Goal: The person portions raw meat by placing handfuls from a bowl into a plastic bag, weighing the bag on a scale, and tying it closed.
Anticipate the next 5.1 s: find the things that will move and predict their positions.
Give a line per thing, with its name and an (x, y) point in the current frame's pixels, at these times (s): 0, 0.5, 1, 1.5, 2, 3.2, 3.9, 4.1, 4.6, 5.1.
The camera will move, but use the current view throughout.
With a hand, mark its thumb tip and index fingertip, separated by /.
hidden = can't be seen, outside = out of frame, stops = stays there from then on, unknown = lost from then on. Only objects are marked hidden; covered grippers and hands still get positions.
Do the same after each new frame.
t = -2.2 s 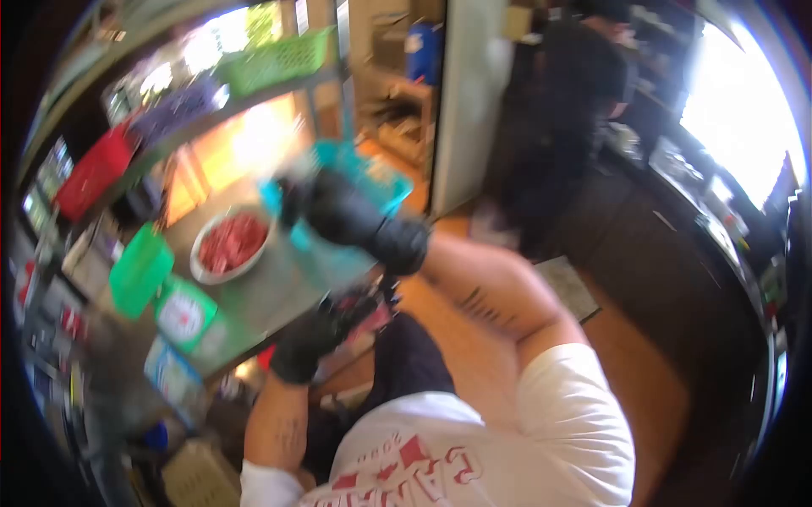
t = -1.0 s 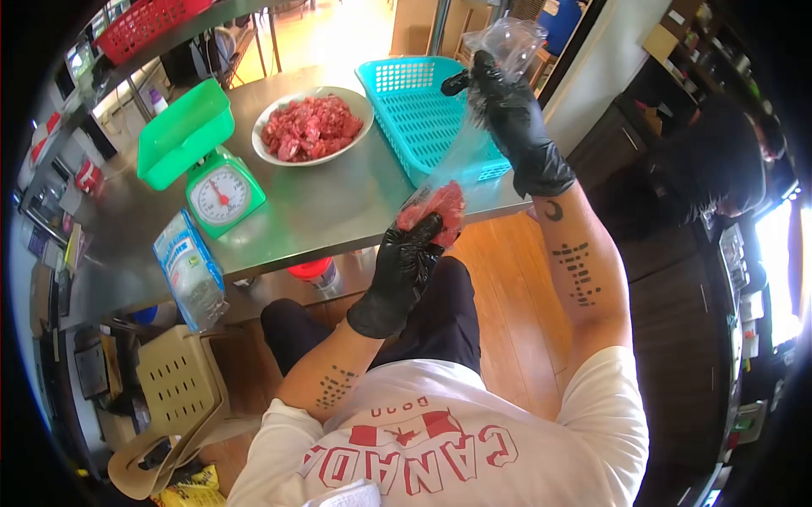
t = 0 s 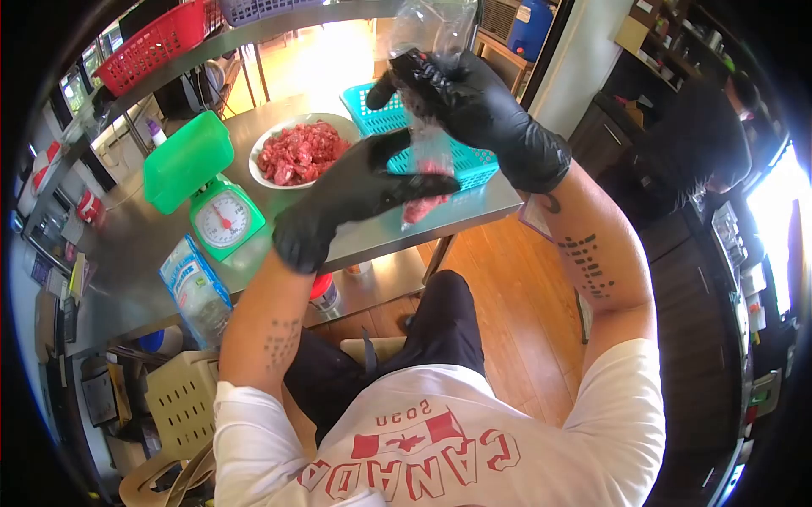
clear plastic bag of raw meat: (429, 171) (460, 220) (426, 268) (451, 226) (438, 284) (321, 247) (297, 259) (333, 261) (395, 266) (409, 260)
left hand: (440, 180)/(433, 135) (468, 222)/(482, 246) (442, 204)/(429, 239) (451, 234)/(443, 243) (430, 257)/(445, 261) (285, 212)/(305, 228) (257, 240)/(273, 237) (316, 239)/(337, 237) (397, 253)/(410, 257) (414, 237)/(424, 251)
right hand: (403, 51)/(387, 103) (474, 61)/(461, 89) (453, 100)/(409, 121) (459, 198)/(432, 196) (471, 193)/(441, 206) (452, 260)/(455, 252) (319, 118)/(311, 114) (334, 182)/(325, 159) (413, 219)/(417, 219) (401, 186)/(413, 187)

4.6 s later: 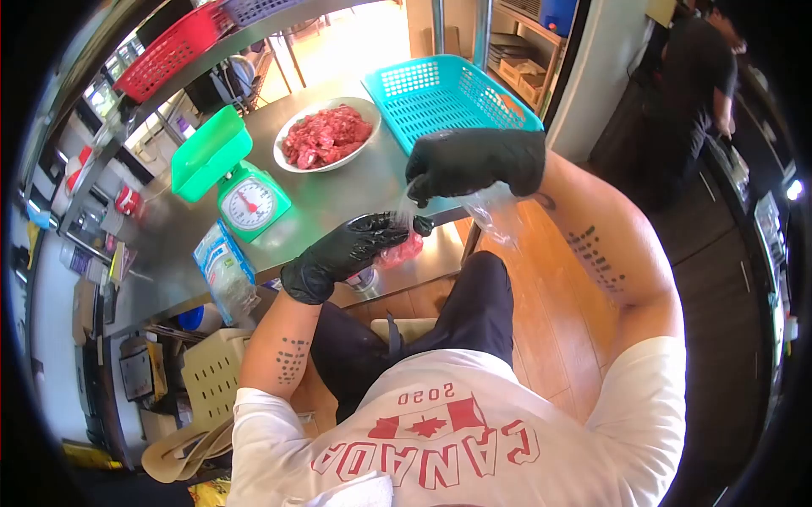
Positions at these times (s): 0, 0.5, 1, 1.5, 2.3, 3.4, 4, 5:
clear plastic bag of raw meat: (401, 243) (415, 238) (379, 208) (371, 216) (352, 231) (417, 290) (397, 220) (399, 217)
left hand: (401, 230)/(418, 234) (414, 214)/(429, 228) (362, 201)/(380, 183) (359, 203)/(388, 185) (360, 225)/(377, 195) (420, 263)/(447, 269) (363, 198)/(398, 184) (387, 196)/(407, 185)
right hand: (417, 196)/(424, 196) (407, 164)/(422, 164) (417, 210)/(417, 156) (388, 259)/(397, 193) (378, 253)/(379, 201) (376, 152)/(379, 186) (395, 236)/(383, 223) (395, 225)/(388, 211)

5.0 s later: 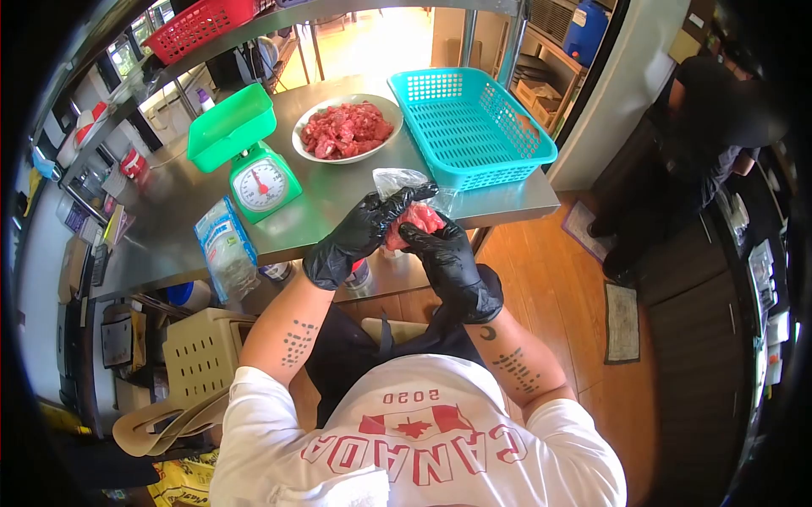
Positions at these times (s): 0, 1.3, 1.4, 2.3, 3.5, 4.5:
clear plastic bag of raw meat: (415, 218) (403, 225) (403, 225) (413, 286) (413, 305) (365, 322)
left hand: (406, 196)/(426, 189) (413, 200)/(432, 198) (410, 196)/(431, 199) (410, 278)/(432, 269) (430, 303)/(434, 294) (358, 316)/(360, 330)
right hand: (410, 225)/(403, 211) (418, 222)/(411, 211) (417, 222)/(409, 213) (431, 222)/(415, 245) (552, 365)/(530, 349) (430, 343)/(413, 337)

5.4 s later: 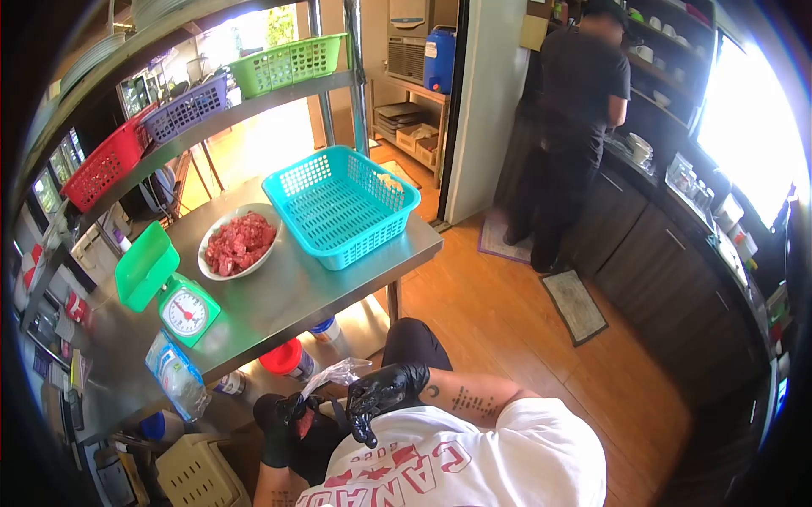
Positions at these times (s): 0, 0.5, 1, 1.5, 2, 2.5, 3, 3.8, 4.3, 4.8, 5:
clear plastic bag of raw meat: (308, 408) (303, 409) (302, 415) (322, 365) (327, 378) (317, 402) (331, 405) (319, 387) (321, 353) (327, 355) (335, 346)
left hand: (295, 400)/(306, 405) (294, 401)/(305, 406) (301, 403)/(304, 402) (327, 399)/(322, 390) (317, 386)/(320, 377) (314, 390)/(308, 374) (322, 407)/(322, 391) (322, 394)/(330, 389) (308, 379)/(322, 372) (297, 366)/(332, 357) (310, 359)/(344, 350)
right hand: (377, 399)/(364, 427) (368, 430)/(358, 443) (432, 413)/(402, 417) (325, 377)/(311, 381) (327, 351)/(316, 356) (290, 362)/(283, 361) (306, 372)/(304, 375) (331, 389)/(324, 372) (341, 366)/(336, 370) (367, 374)/(360, 382) (345, 367)/(342, 359)

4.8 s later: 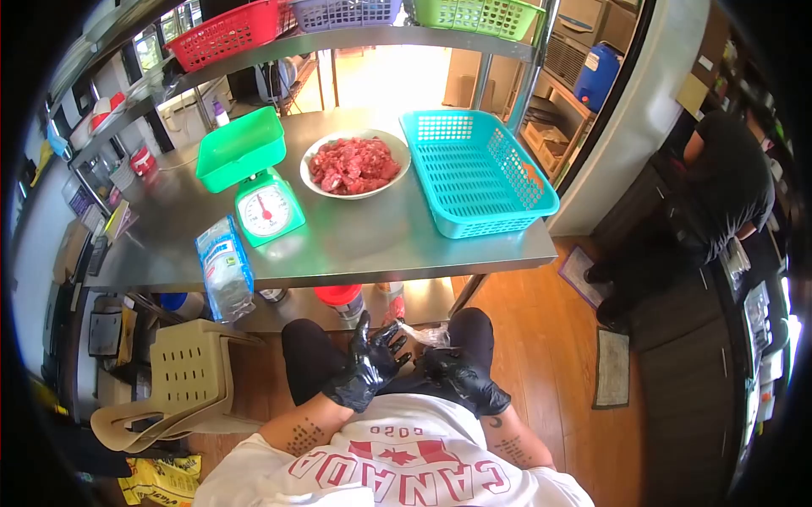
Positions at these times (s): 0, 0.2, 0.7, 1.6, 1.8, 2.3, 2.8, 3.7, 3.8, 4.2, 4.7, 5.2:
clear plastic bag of raw meat: (400, 317) (414, 313) (404, 304) (400, 314) (402, 323) (382, 317) (384, 330) (395, 292) (391, 291) (399, 292) (394, 277) (398, 280)
left hand: (364, 314)/(402, 320) (381, 314)/(419, 320) (385, 313)/(405, 320) (392, 335)/(400, 331) (385, 339)/(390, 334) (390, 341)/(386, 318) (384, 331)/(380, 324) (380, 307)/(382, 280) (383, 304)/(387, 282) (390, 297)/(396, 283) (379, 284)/(382, 273) (379, 287)/(389, 276)
right hand: (431, 354)/(418, 357) (414, 339)/(414, 328) (403, 330)/(402, 316) (391, 339)/(387, 325) (395, 337)/(390, 327) (391, 332)/(386, 321) (389, 340)/(385, 322) (411, 266)/(391, 255) (409, 264)/(386, 256) (414, 257)/(387, 258) (403, 293)/(400, 284) (406, 298)/(406, 286)

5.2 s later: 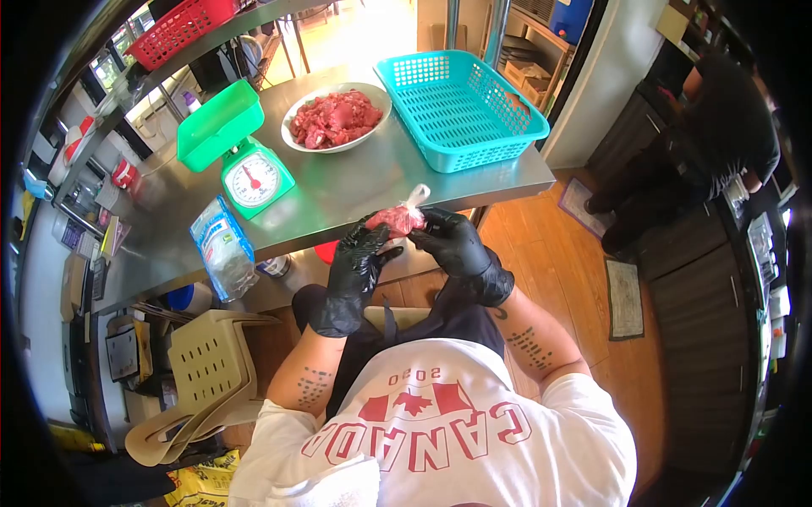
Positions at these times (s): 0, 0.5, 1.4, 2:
clear plastic bag of raw meat: (397, 219) (402, 218) (410, 233) (403, 249)
left hand: (379, 229)/(388, 217) (393, 231)/(390, 212) (391, 245)/(390, 222) (387, 233)/(393, 220)
right hand: (409, 236)/(406, 225) (428, 228)/(416, 214) (412, 244)/(408, 235) (414, 261)/(405, 240)

